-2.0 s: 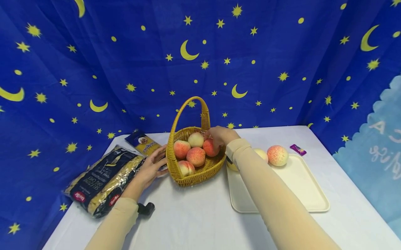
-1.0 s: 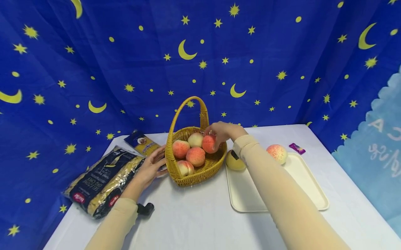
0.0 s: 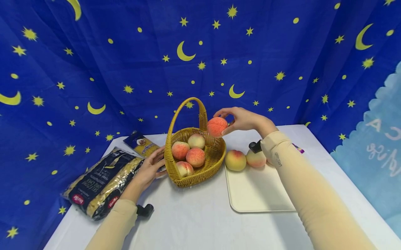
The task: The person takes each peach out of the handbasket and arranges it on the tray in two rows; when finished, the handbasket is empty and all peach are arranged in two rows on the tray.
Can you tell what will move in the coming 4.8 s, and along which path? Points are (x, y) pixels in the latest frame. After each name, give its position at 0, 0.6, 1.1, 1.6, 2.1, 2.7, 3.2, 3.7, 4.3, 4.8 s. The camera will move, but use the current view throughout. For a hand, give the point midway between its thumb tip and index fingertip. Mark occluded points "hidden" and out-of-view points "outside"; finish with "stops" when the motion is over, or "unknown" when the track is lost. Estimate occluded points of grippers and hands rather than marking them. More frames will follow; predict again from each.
red peach: (217, 127) (249, 121) (282, 128) (302, 143) (301, 153) (297, 154) stops
right hand: (217, 127) (250, 120) (282, 127) (303, 142) (303, 152) (298, 153) (299, 153) (301, 148) (274, 126) (229, 127)

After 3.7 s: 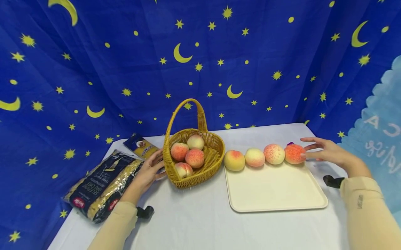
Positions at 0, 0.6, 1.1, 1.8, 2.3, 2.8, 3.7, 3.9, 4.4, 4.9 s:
pink speckled peach: (195, 158) (195, 158) (195, 158) (195, 158) (195, 158) (194, 158) (198, 154) (199, 152) (205, 145) (214, 145)
right hand: (300, 147) (272, 126) (226, 128) (194, 142) (189, 150) (189, 155) (194, 153) (195, 150) (200, 143) (210, 143)

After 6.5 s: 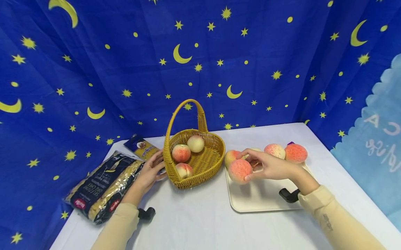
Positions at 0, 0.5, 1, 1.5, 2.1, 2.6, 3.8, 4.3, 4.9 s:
pink speckled peach: (240, 172) (241, 180) (241, 184) (239, 184) stops
right hand: (240, 170) (241, 179) (241, 183) (239, 183) (241, 184) (241, 184) (197, 148) (183, 155) (181, 163)

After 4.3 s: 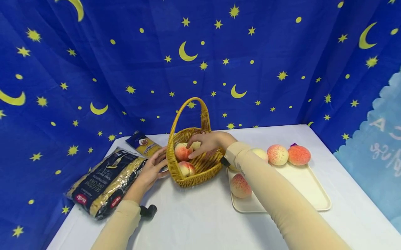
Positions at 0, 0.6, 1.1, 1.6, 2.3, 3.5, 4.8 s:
cream and pink peach: (186, 169) (186, 169) (187, 169) (187, 169) (187, 168) (198, 151) (248, 150)
right hand: (186, 154) (184, 161) (182, 165) (180, 166) (179, 168) (193, 149) (247, 150)

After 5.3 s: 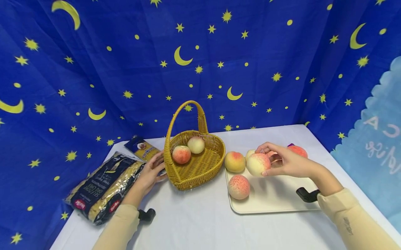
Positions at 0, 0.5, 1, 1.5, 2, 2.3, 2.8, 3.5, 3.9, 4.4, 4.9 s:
cream and pink peach: (258, 165) (263, 174) (263, 181) (262, 184) stops
right hand: (258, 164) (263, 174) (262, 181) (263, 183) (263, 184) (263, 179) (242, 156) (199, 144) (182, 148) (175, 152) (176, 155)

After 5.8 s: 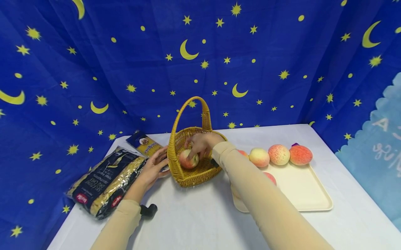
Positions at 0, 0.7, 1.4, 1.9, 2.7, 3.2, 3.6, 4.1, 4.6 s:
yellow and red speckled peach: (189, 159) (188, 161) (194, 162) (200, 151) (232, 138) (260, 144) (282, 158) (290, 173) (289, 179)
right hand: (185, 155) (183, 159) (185, 160) (193, 148) (229, 137) (258, 144) (281, 158) (289, 172) (288, 178)

